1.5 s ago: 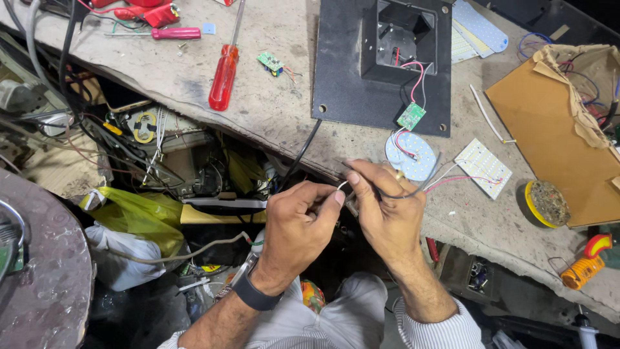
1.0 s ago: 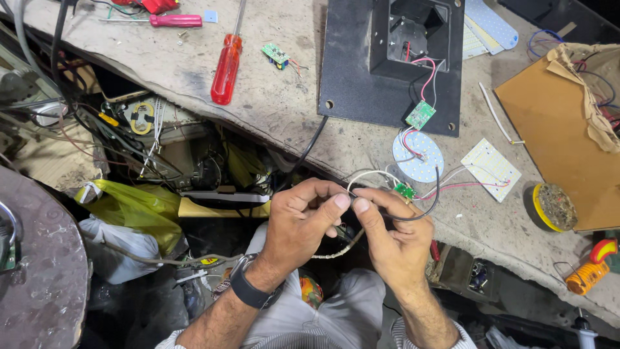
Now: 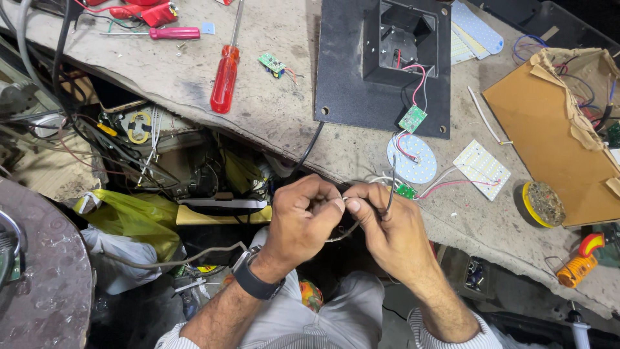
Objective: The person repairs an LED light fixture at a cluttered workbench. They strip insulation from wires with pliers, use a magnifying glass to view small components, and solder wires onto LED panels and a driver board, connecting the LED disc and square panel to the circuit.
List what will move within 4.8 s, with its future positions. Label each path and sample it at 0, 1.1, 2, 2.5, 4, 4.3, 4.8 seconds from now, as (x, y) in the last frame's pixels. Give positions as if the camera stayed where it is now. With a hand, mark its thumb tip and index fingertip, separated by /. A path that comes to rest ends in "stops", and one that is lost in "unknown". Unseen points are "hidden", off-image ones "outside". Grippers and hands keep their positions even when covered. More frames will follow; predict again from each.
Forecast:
gray-brown power cord: (206, 251) (206, 258) (200, 267) (330, 250) (189, 273) stops
left hand: (336, 202)/(334, 205) (339, 201)/(341, 209) (339, 203)/(341, 210) (391, 173)/(401, 156) (356, 218)/(361, 218) (355, 221)/(358, 219) (349, 216)/(345, 211)
right hand: (351, 202)/(351, 198) (354, 203)/(352, 201) (354, 205)/(353, 203) (347, 210)/(356, 213) (370, 237)/(374, 242) (363, 237)/(366, 245) (354, 224)/(353, 209)

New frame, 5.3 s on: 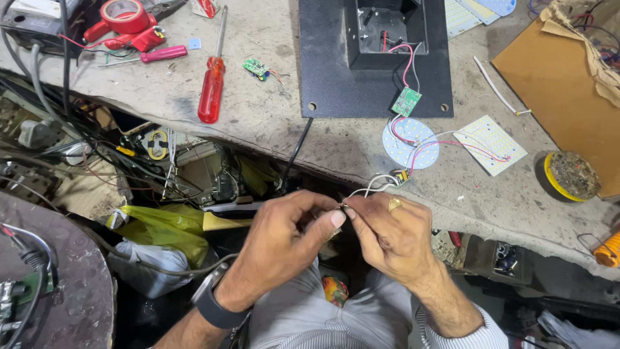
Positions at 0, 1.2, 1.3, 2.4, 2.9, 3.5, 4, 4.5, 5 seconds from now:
gray-brown power cord: (194, 271) (190, 279) (182, 279) (196, 276) (190, 272) (194, 271) (201, 273) (198, 274) (221, 267)
left hand: (334, 219)/(332, 216) (335, 234)/(332, 227) (338, 224)/(332, 221) (353, 218)/(352, 216) (338, 227)/(342, 211) (338, 227)/(339, 204) (343, 216)/(341, 225) (340, 227)/(342, 209) (337, 205)/(337, 220)
right hand: (351, 212)/(351, 202) (360, 224)/(352, 207) (364, 228)/(353, 210) (360, 223)/(356, 213) (356, 219)/(356, 211) (357, 217)/(359, 208) (359, 222)/(358, 212) (358, 219)/(358, 210) (360, 216)/(354, 204)

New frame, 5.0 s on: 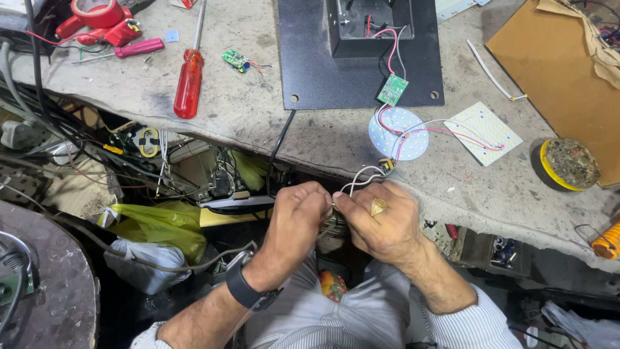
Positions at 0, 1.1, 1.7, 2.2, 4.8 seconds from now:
small driver board with white leads: (387, 167) (371, 167) (371, 167) (372, 171) (336, 149)
square white LED panel: (482, 134) (482, 134) (482, 134) (495, 155) (471, 170)
gray-brown power cord: (199, 267) (298, 220) stops
left hand: (322, 200)/(322, 215) (252, 183)/(254, 173) (281, 178)/(274, 166) (341, 184)/(343, 142) unknown
right hand: (346, 210)/(339, 199) (284, 237)/(317, 173) (480, 182)/(548, 145) (472, 180)/(568, 159) outside/(586, 318)

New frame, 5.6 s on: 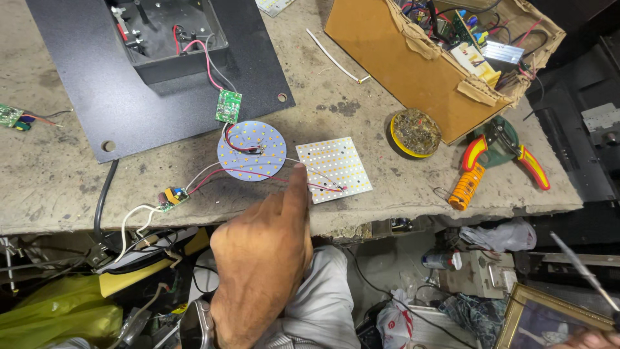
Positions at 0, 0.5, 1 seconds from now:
soldering iron with pale blue handle: (516, 250) (529, 249) (480, 211)
left hand: (298, 211)/(299, 173) (296, 216)/(300, 194) (294, 227)/(301, 194)

